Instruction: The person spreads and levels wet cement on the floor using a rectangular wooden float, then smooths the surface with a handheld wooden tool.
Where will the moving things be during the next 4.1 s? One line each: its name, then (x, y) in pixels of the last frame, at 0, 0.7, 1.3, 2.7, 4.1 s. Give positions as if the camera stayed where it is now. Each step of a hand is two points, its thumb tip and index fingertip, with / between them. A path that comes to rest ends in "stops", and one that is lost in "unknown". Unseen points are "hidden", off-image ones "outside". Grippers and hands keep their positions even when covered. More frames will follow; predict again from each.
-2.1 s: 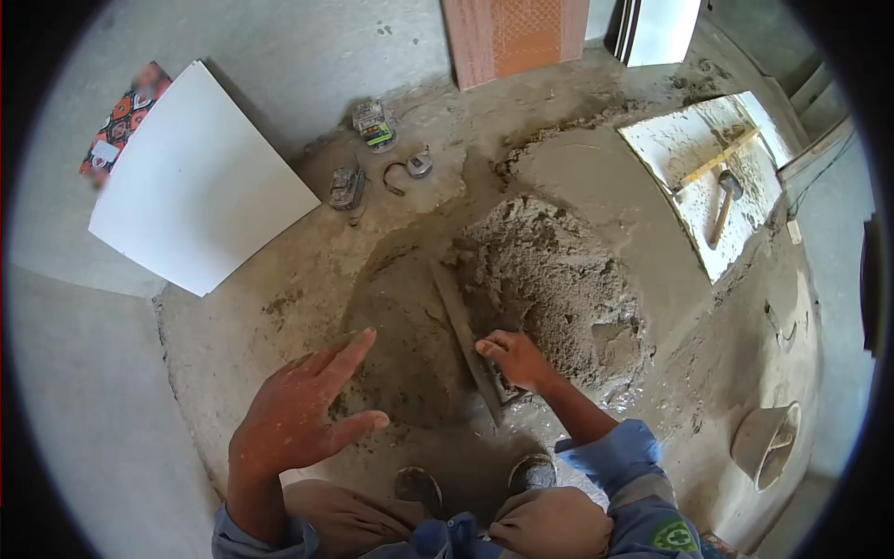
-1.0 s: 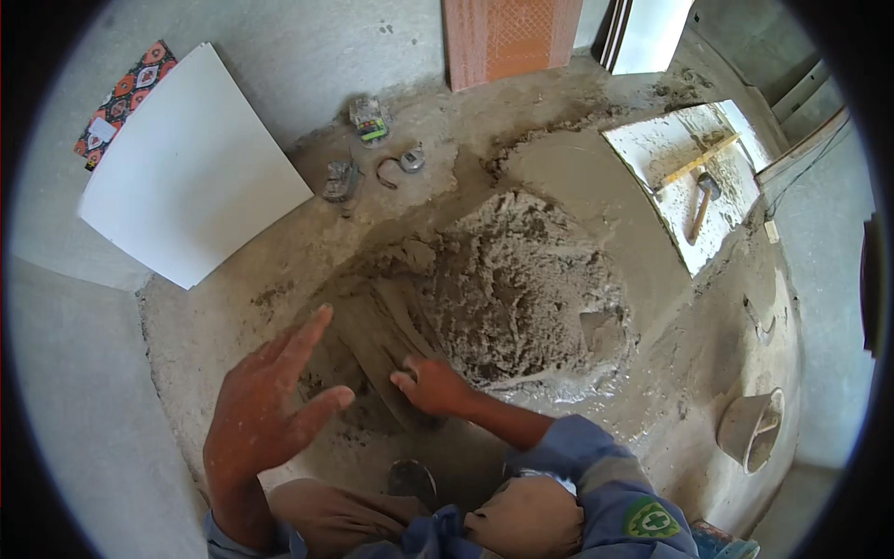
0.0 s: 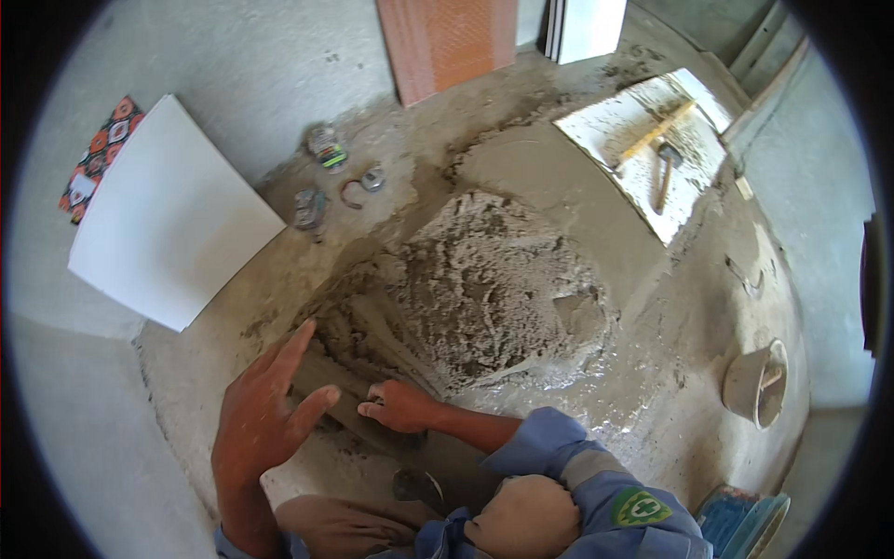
rectangular cement float with handle: (356, 405) (471, 243) (463, 250) (522, 232) (574, 224)
left hand: (335, 396)/(307, 325) (367, 360)/(342, 303) (393, 349)/(376, 293) (396, 364)/(380, 310) (381, 377)/(361, 326)
right hand: (362, 410)/(375, 404) (472, 238)/(486, 243) (467, 241)/(479, 248) (524, 229)/(527, 245) (579, 220)/(588, 222)

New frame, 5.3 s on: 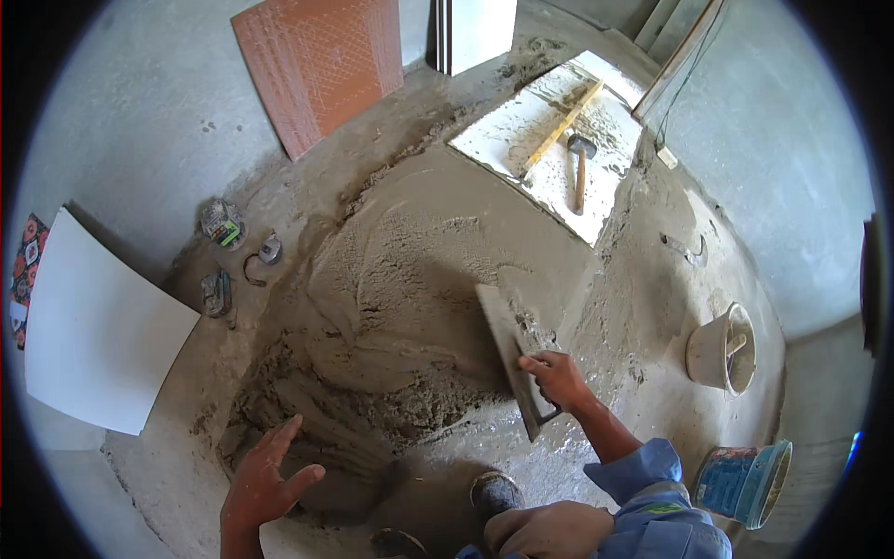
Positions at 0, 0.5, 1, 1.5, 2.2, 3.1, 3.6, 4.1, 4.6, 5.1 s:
rectangular cement float with handle: (518, 361) (412, 362) (361, 430) (449, 249) (380, 404) (507, 315) (459, 421) (543, 294) (435, 319) (466, 351)
left hand: (325, 474)/(295, 420) (333, 489)/(307, 425) (320, 486)/(289, 428) (315, 480)/(285, 428) (328, 482)/(296, 423) (318, 482)/(287, 428) (327, 481)/(298, 421) (318, 491)/(286, 434) (324, 486)/(296, 430) (314, 497)/(283, 440)
right hand: (522, 360)/(525, 370) (418, 363)/(434, 369) (370, 437)/(384, 428) (451, 238)/(465, 244) (378, 404)/(392, 395) (515, 315)/(521, 313) (467, 432)/(472, 413) (548, 305)/(561, 297) (445, 324)/(452, 314) (481, 367)/(493, 352)

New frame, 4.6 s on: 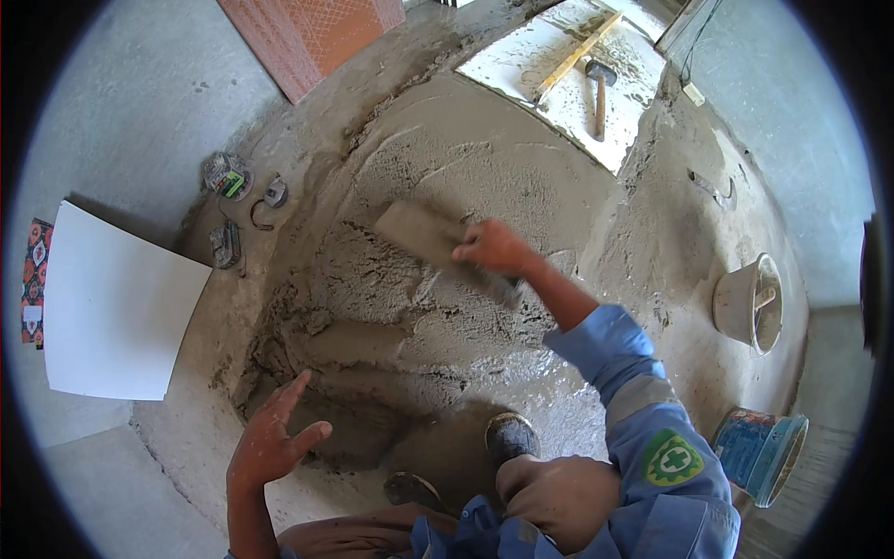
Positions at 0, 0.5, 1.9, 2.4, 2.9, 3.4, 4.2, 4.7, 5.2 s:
rectangular cement float with handle: (447, 252) (480, 285) (538, 191) (430, 158) (347, 287) (420, 160) (357, 233) (460, 133) (376, 224)
left hand: (329, 432)/(302, 375) (319, 444)/(289, 386) (321, 447)/(289, 396) (307, 474)/(275, 433) (312, 457)/(277, 410) (308, 484)/(273, 442) (306, 476)/(271, 434) (297, 481)/(258, 440) (303, 470)/(266, 424)
right hand: (458, 256)/(466, 246) (496, 301)/(509, 285) (539, 191)/(553, 188) (428, 158)/(448, 154) (352, 305)/(359, 291) (425, 164)/(440, 156) (365, 248)/(373, 237) (461, 126)/(476, 125) (379, 232)/(388, 224)

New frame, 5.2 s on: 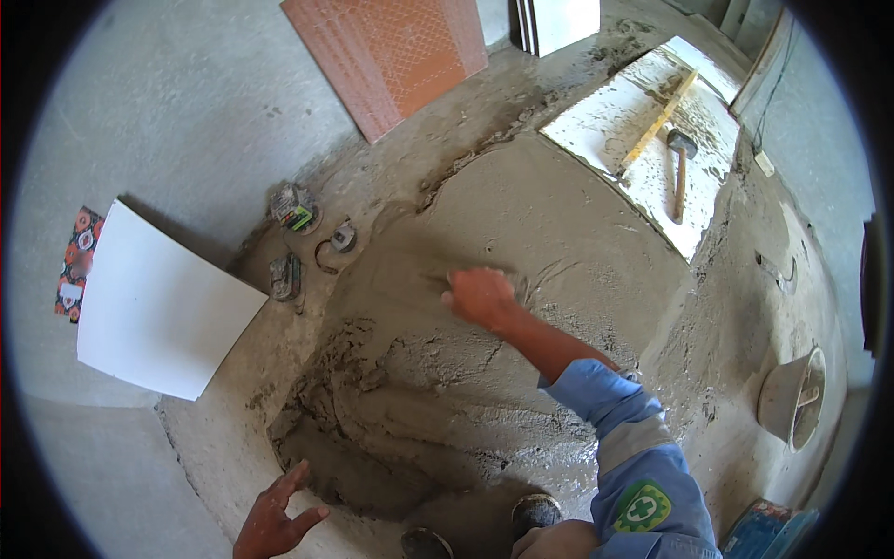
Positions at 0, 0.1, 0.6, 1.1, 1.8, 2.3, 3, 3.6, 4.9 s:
rectangular cement float with handle: (447, 288) (474, 245) (577, 213) (658, 318) (515, 356) (534, 212) (475, 233) (420, 337) (476, 434)
left hand: (330, 516)/(302, 465) (328, 520)/(301, 470) (315, 511)/(302, 472) (337, 510)/(315, 459) (343, 507)/(320, 459) (316, 523)/(301, 484) (324, 530)/(300, 491) (339, 522)/(319, 475) (385, 536)/(371, 475)
right hand: (450, 297)/(459, 289) (476, 257)/(487, 252) (581, 210)/(592, 213) (662, 319)/(673, 322) (523, 362)/(536, 347) (531, 222)/(544, 219) (479, 227)/(495, 221) (423, 353)/(425, 351) (482, 453)/(495, 439)

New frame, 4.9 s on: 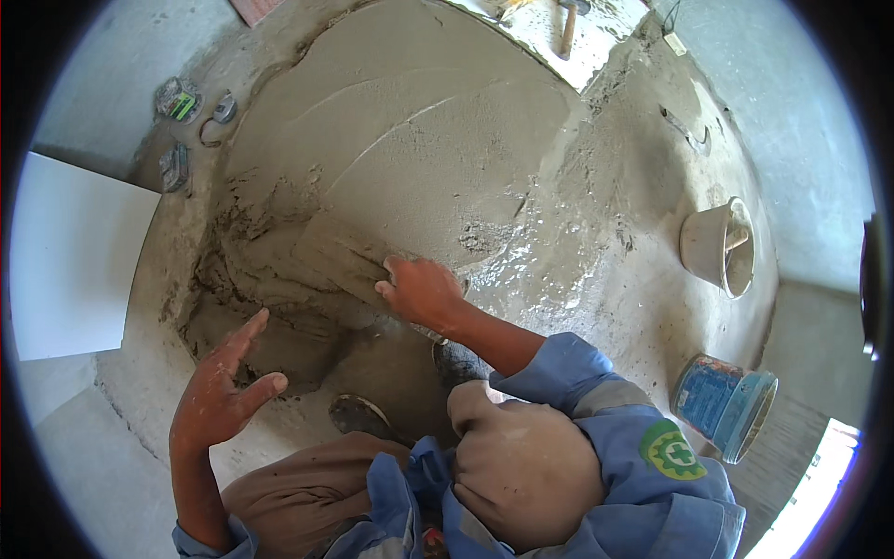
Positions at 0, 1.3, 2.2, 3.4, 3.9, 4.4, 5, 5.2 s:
rectangular cement float with handle: (374, 268) (386, 235) (540, 115) (371, 191) (471, 262) (468, 261) (342, 125) (353, 95)
left hand: (287, 384)/(263, 315) (276, 383)/(249, 321) (266, 392)/(237, 341) (261, 445)/(229, 397) (260, 407)/(225, 342) (254, 420)/(218, 361) (261, 407)/(230, 363) (257, 394)/(228, 355)
right hand: (384, 287)/(396, 272) (387, 249)/(396, 231) (535, 113)/(553, 114) (376, 186)/(378, 168) (485, 272)/(487, 243) (485, 273)/(482, 252) (345, 141)/(355, 127) (351, 106)/(363, 95)

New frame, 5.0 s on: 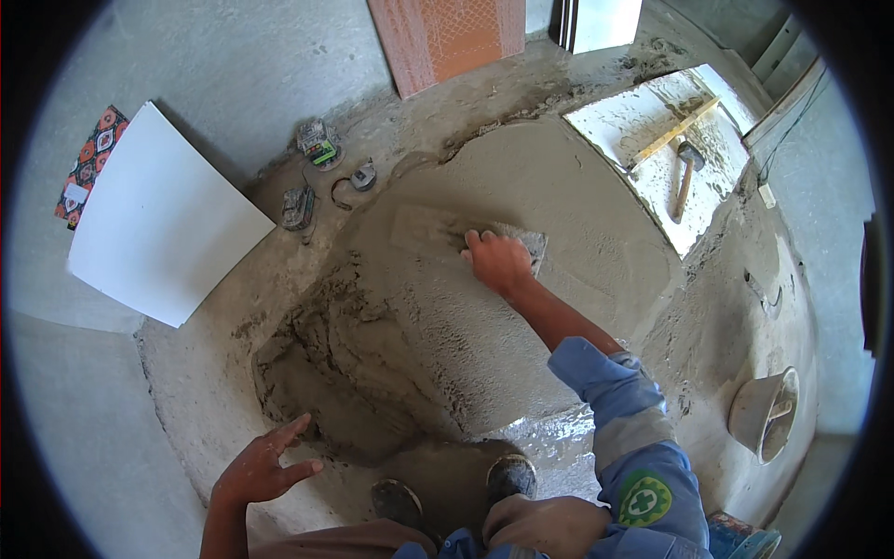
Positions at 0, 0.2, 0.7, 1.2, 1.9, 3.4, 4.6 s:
rectangular cement float with handle: (468, 240) (485, 213) (579, 197) (478, 211) (486, 206) (553, 270) (598, 234)
left hand: (324, 471)/(303, 418) (322, 457)/(301, 409) (318, 464)/(301, 414) (317, 466)/(298, 418) (330, 448)/(310, 402) (322, 443)/(305, 393) (324, 448)/(304, 396)
right hand: (467, 256)/(479, 246) (481, 224)/(493, 216) (579, 197)/(593, 196) (479, 200)/(500, 202) (484, 211)/(489, 211) (545, 286)/(560, 282) (595, 228)/(609, 236)

